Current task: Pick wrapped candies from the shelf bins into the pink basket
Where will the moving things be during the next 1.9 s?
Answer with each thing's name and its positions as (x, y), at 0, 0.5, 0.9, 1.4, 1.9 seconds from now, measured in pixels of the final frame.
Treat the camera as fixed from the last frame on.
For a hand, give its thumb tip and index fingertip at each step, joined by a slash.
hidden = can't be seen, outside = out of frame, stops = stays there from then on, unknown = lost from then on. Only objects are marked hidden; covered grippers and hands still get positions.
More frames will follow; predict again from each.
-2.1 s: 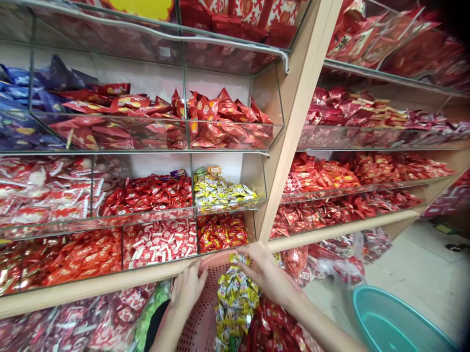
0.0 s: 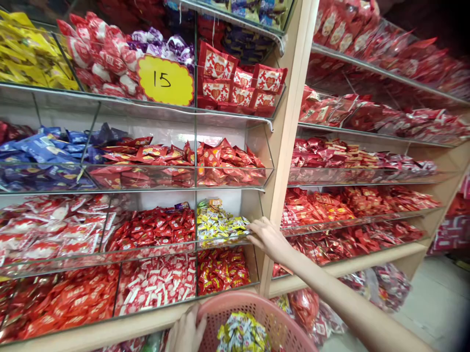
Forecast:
pink perforated basket: (250, 329) (251, 333) outside outside outside
right hand: (248, 236)/(246, 231) (249, 236)/(248, 233) (252, 242)/(249, 238) (253, 322)/(250, 319) (263, 327)/(262, 331)

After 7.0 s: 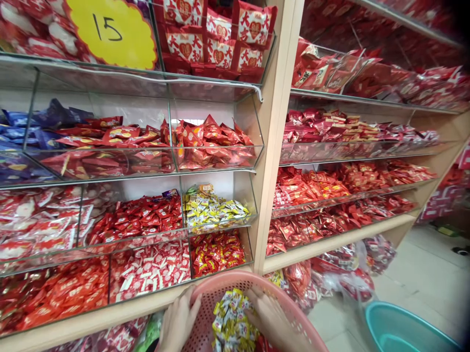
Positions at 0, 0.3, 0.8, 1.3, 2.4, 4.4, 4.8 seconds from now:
pink perforated basket: (246, 319) (243, 313) (246, 310) (247, 320) (244, 332) (243, 324) (247, 331)
yellow and white wrapped candy: hidden hidden (220, 209) (220, 210) (242, 294) hidden hidden
yellow and white wrapped candy: hidden hidden hidden hidden hidden (228, 203) (227, 190)

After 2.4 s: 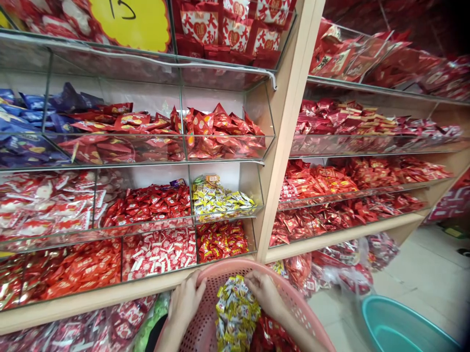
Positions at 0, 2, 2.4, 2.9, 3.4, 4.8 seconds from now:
yellow and white wrapped candy: hidden (234, 193) (234, 180) (248, 278) hidden hidden
right hand: (246, 278)/(245, 285) (233, 195)/(238, 190) (233, 186)/(237, 186) (249, 280)/(250, 280) (244, 264)/(243, 261) (244, 193)/(245, 197)

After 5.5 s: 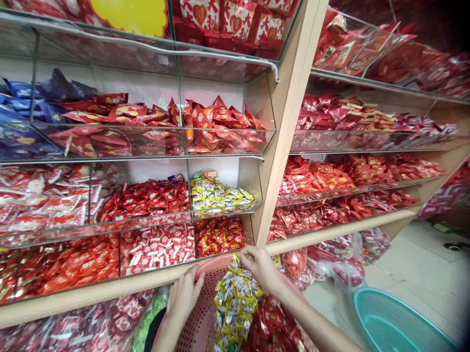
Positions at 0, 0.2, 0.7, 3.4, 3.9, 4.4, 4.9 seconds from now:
pink perforated basket: (241, 310) (240, 310) (240, 311) outside outside (248, 348) outside
left hand: (201, 274)/(199, 266) (201, 273)/(199, 266) (202, 273)/(200, 267) (213, 276)/(216, 269) (222, 276)/(227, 270) (229, 275)/(232, 266) (226, 276)/(227, 266)
right hand: (240, 252)/(240, 262) (241, 257)/(241, 266) (243, 261)/(243, 269) outside/(267, 347) outside outside/(239, 345) (225, 343)/(224, 339)

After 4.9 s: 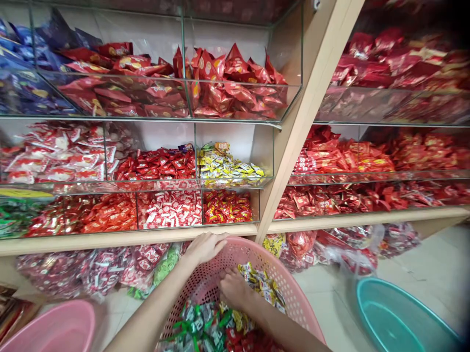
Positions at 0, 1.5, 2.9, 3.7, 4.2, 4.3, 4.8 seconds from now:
pink perforated basket: (239, 304) (236, 272) (230, 268) (233, 280) (234, 282) (234, 281) (233, 273)
red and gold wrapped candy: hidden hidden (230, 201) (212, 262) (203, 280) (201, 280) (198, 282)
left hand: (227, 241)/(229, 234) (212, 238)/(217, 230) stops
right hand: (222, 292)/(221, 289) (186, 293)/(188, 281) (232, 200)/(231, 205) (215, 256)/(217, 262) (208, 286)/(198, 274) (207, 287)/(197, 275) (203, 270)/(197, 264)

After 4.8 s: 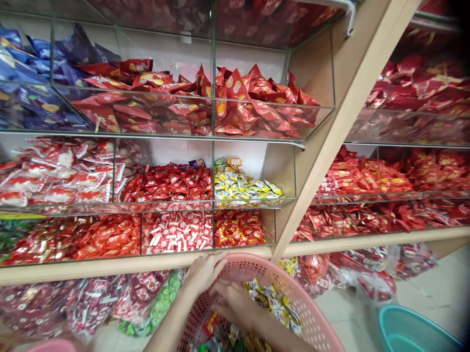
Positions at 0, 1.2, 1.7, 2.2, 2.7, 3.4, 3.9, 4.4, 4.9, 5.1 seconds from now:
red and gold wrapped candy: hidden (238, 238) (219, 301) (220, 304) stops
red and gold wrapped candy: hidden hidden hidden hidden hidden (240, 239) (237, 251) (213, 316) stops
right hand: (216, 306)/(210, 298) (237, 244)/(235, 234) (220, 308)/(219, 298) (218, 307)/(218, 296) (241, 234)/(245, 230) (241, 238)/(242, 233) (245, 254)/(244, 256) (213, 327)/(211, 315) (227, 278)/(223, 281) (244, 238)/(240, 236)

